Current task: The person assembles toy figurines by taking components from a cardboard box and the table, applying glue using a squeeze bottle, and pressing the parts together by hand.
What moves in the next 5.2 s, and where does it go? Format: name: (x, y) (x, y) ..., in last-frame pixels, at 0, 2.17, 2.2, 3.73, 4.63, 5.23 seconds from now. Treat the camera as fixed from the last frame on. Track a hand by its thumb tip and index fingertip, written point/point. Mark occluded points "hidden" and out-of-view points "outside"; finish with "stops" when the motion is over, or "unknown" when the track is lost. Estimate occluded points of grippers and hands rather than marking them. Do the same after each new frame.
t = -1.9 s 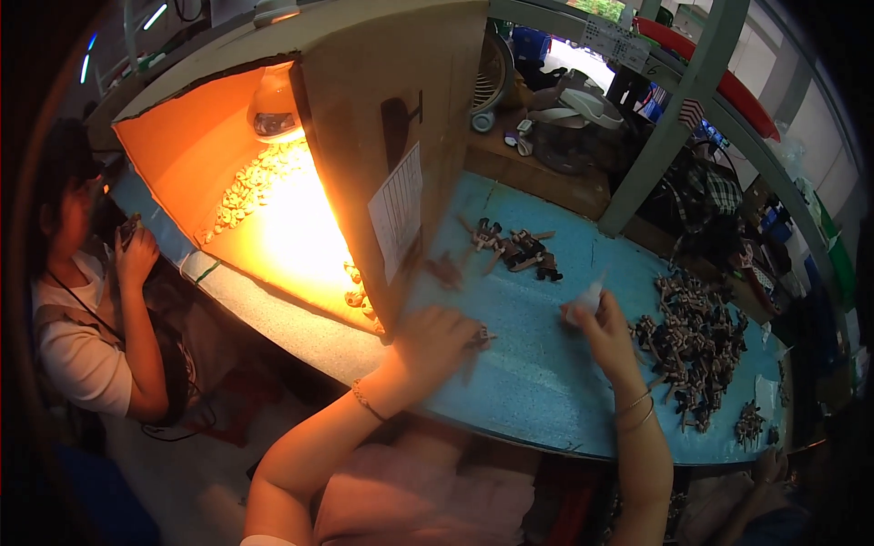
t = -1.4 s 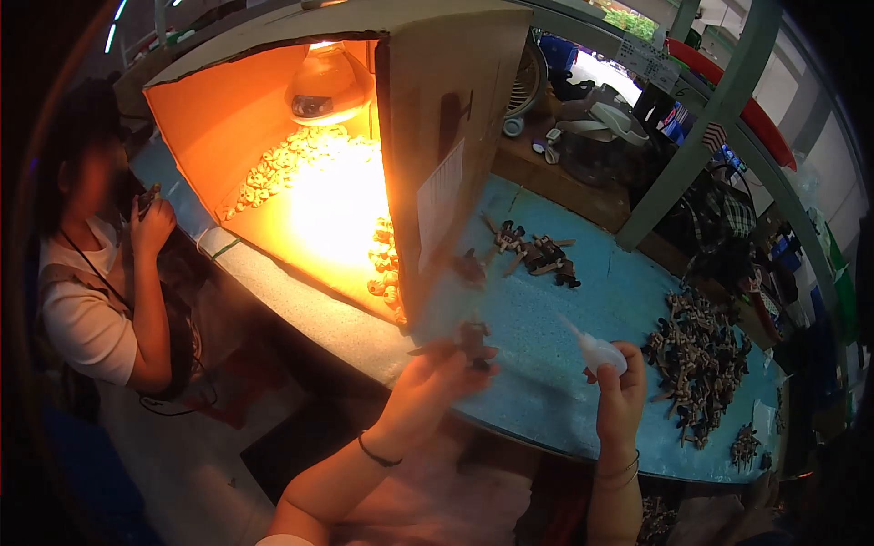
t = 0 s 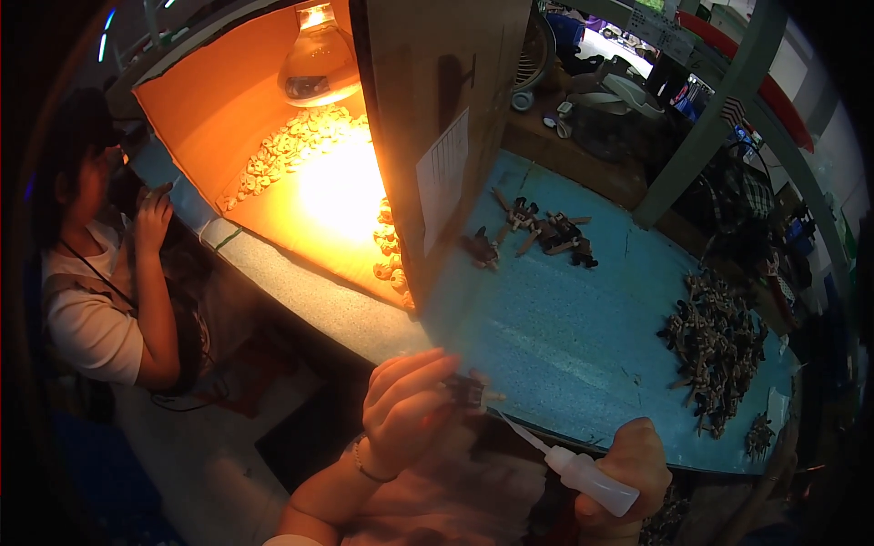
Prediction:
white glue squeeze bottle: (595, 482) (603, 488) (607, 488) (631, 327) hidden hidden
black and tan toy figurine: (467, 392) (448, 401) (449, 401) (416, 382) (277, 377) (256, 380)
left hand: (456, 392)/(440, 392) (449, 421)/(417, 389) (449, 422)/(417, 390) (422, 402)/(393, 379) (298, 392)/(277, 375) (267, 397)/(247, 370)
right hand: (563, 515)/(601, 465) (580, 528)/(611, 464) (580, 528)/(613, 464) (634, 336)/(633, 326) (318, 287)/(331, 287) (397, 166)/(411, 161)

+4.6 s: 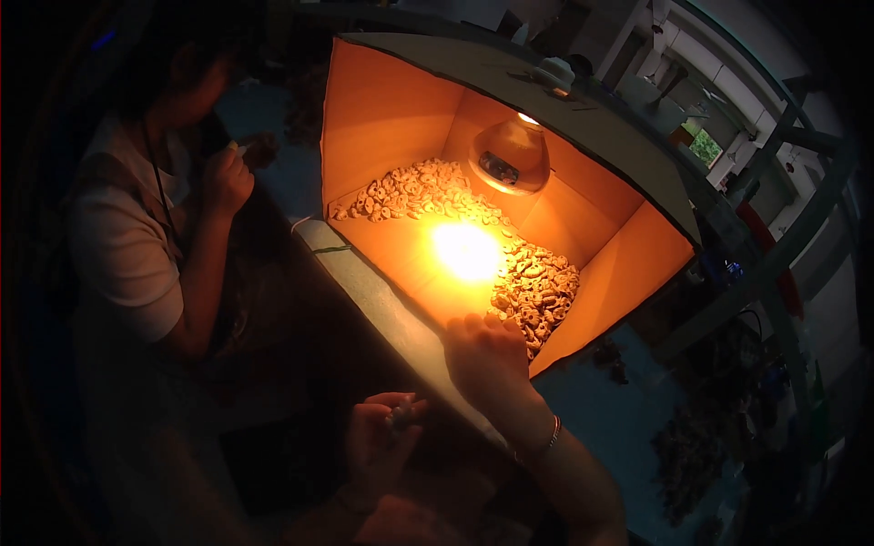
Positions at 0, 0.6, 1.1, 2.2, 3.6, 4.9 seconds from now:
black and tan toy figurine: (400, 415) (360, 409) (417, 416) (555, 464) (544, 447) (581, 451)
small tan figurine part: hidden hidden hidden (568, 458) (549, 437) (584, 439)
left hand: (422, 434)/(402, 414) (372, 430)/(348, 394) (422, 432)/(414, 407) (542, 480)/(551, 458) (537, 455)/(533, 441) (573, 483)/(581, 427)
right hand: (456, 346)/(466, 349) (506, 253)/(515, 253) (490, 364)/(497, 358) (570, 459)/(576, 455) (556, 456)/(570, 444) (558, 493)/(582, 432)

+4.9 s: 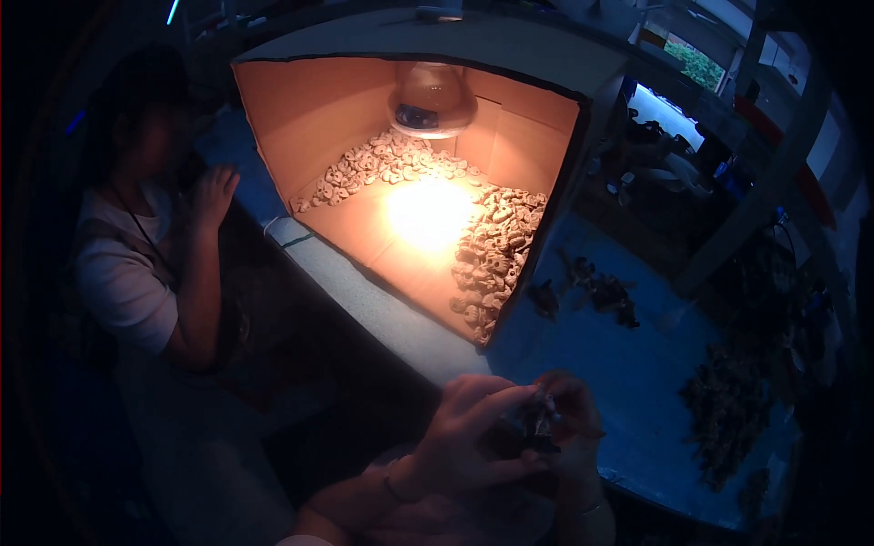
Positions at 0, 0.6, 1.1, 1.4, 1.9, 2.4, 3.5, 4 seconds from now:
white glue squeeze bottle: (669, 319) (669, 319) (669, 319) (669, 319) (669, 319) (669, 319) (665, 319) (658, 396)
black and tan toy figurine: (541, 419) (537, 432) (546, 424) (531, 432) (532, 452) (534, 444) hidden hidden
black and tan toy figurine: (544, 298) (544, 298) (544, 298) (544, 298) (544, 298) (544, 298) (580, 363) (563, 376)
small tan figurine part: (544, 404) hidden hidden hidden hidden (533, 430) hidden hidden
left hand: (536, 458)/(531, 389) (540, 468)/(530, 395) (535, 465)/(515, 382) (520, 465)/(517, 400) (522, 480)/(521, 421) (522, 478)/(509, 416) (576, 369)/(579, 334) (561, 390)/(554, 359)
right hand: (516, 470)/(545, 394) (516, 451)/(549, 392) (533, 450)/(547, 395) (530, 468)/(538, 412) (526, 482)/(549, 429) (522, 485)/(541, 420) (659, 325)/(676, 316) (652, 405)/(659, 386)

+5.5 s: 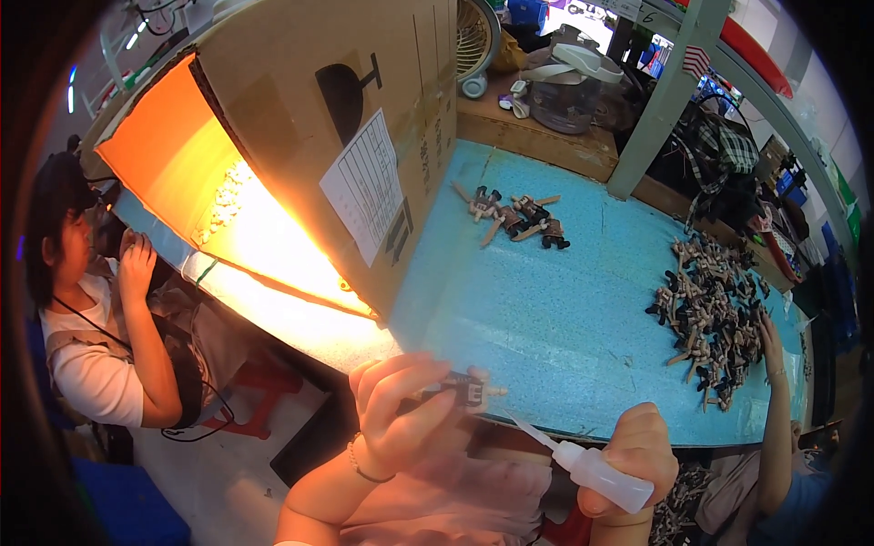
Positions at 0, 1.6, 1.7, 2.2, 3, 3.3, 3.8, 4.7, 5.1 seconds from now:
white glue squeeze bottle: (605, 478) (615, 477) (619, 476) (605, 482) (588, 247) (579, 238) stops
black and tan toy figurine: (467, 390) (454, 388) (455, 389) (453, 393) (401, 396) (339, 400) (256, 402) (284, 388) (317, 405)
left hand: (448, 397)/(450, 397) (456, 402)/(431, 386) (458, 405)/(432, 388) (455, 404)/(430, 391) (423, 406)/(390, 392) (368, 407)/(335, 394) (285, 408)/(259, 397) (309, 399)/(289, 382) (337, 428)/(321, 402)
right hand: (569, 510)/(608, 456) (573, 519)/(620, 452) (583, 520)/(624, 449) (585, 517)/(628, 448) (606, 248)/(612, 243) (620, 238)/(644, 222) (354, 304)/(355, 289) (341, 310)/(337, 304) (350, 379)/(338, 362)

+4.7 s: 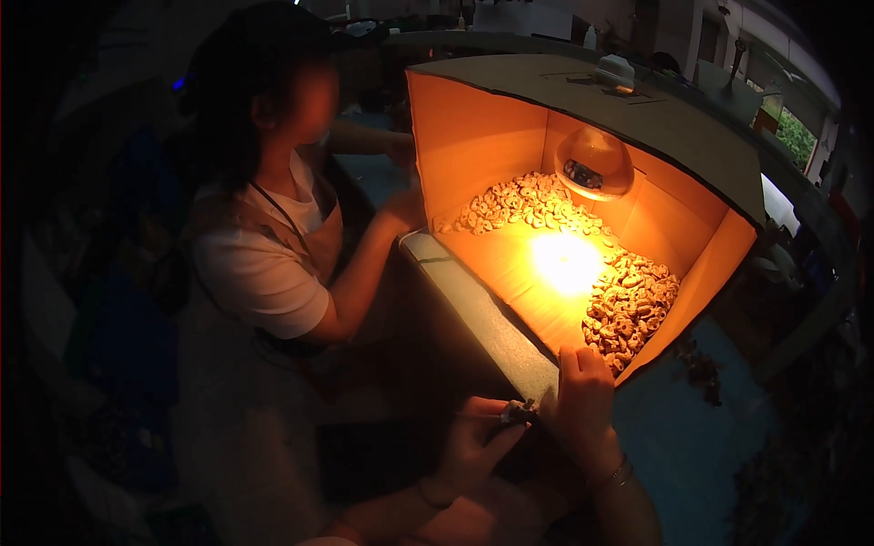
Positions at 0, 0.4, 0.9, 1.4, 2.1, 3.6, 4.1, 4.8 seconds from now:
black and tan toy figurine: (516, 412) (566, 445) (600, 474) (601, 467) (610, 451) (641, 469) (639, 492) (647, 486)
small tan figurine part: hidden (587, 426) (612, 466) (607, 457) (618, 440) (647, 455) (644, 477) (653, 473)
left hand: (518, 429)/(510, 408) (548, 464)/(549, 439) (582, 497)/(590, 470) (593, 491)/(586, 464) (604, 461)/(598, 450) (620, 480)/(623, 441) (620, 473)/(637, 464) (632, 528)/(649, 453)
right hand: (569, 372)/(570, 366) (591, 433)/(598, 418) (616, 481)/(627, 464) (619, 475)/(633, 459) (625, 459)/(634, 447) (614, 494)/(646, 447) (612, 527)/(646, 465) (633, 513)/(648, 462)

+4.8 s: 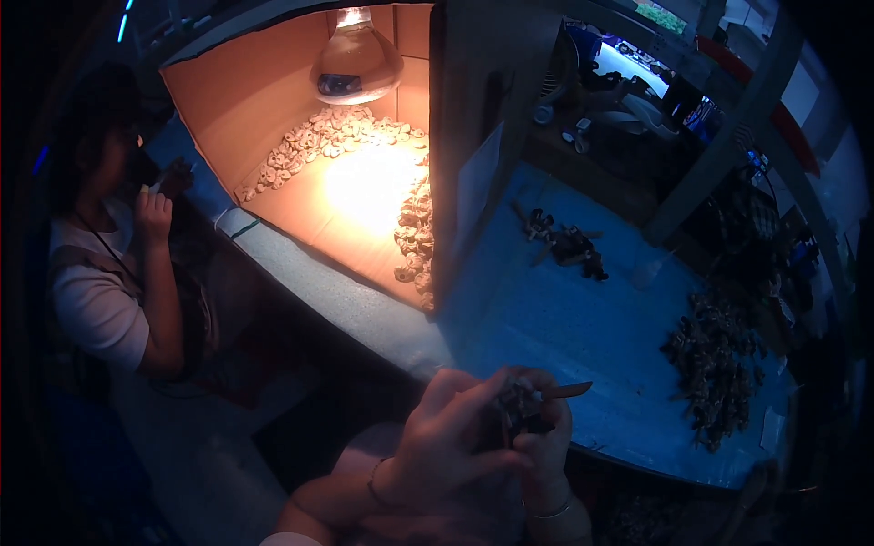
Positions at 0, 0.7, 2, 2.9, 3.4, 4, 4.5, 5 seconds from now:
white glue squeeze bottle: (646, 273) (646, 273) (646, 273) (646, 273) (646, 273) (646, 273) (645, 277) (653, 331)
black and tan toy figurine: (520, 407) (513, 445) (526, 439) (519, 437) (525, 432) (703, 355) hidden hidden
black and tan toy figurine: (538, 225) (538, 225) (538, 225) (538, 225) (538, 225) (538, 225) (543, 261) (547, 301)
small tan figurine part: (522, 389) (514, 431) (525, 426) (516, 433) (520, 429) hidden hidden hidden
left hand: (523, 462)/(499, 369) (500, 483)/(503, 403) (508, 473)/(499, 404) (503, 450)/(512, 408) (513, 446)/(514, 422) (544, 305)/(549, 286) (543, 241)/(545, 217) (534, 309)/(538, 288)
right hand: (511, 445)/(519, 373) (505, 483)/(516, 413) (510, 470)/(524, 413) (515, 463)/(515, 449) (520, 468)/(516, 450) (706, 347)/(714, 327) (639, 282)/(649, 279) (659, 331)/(643, 325)

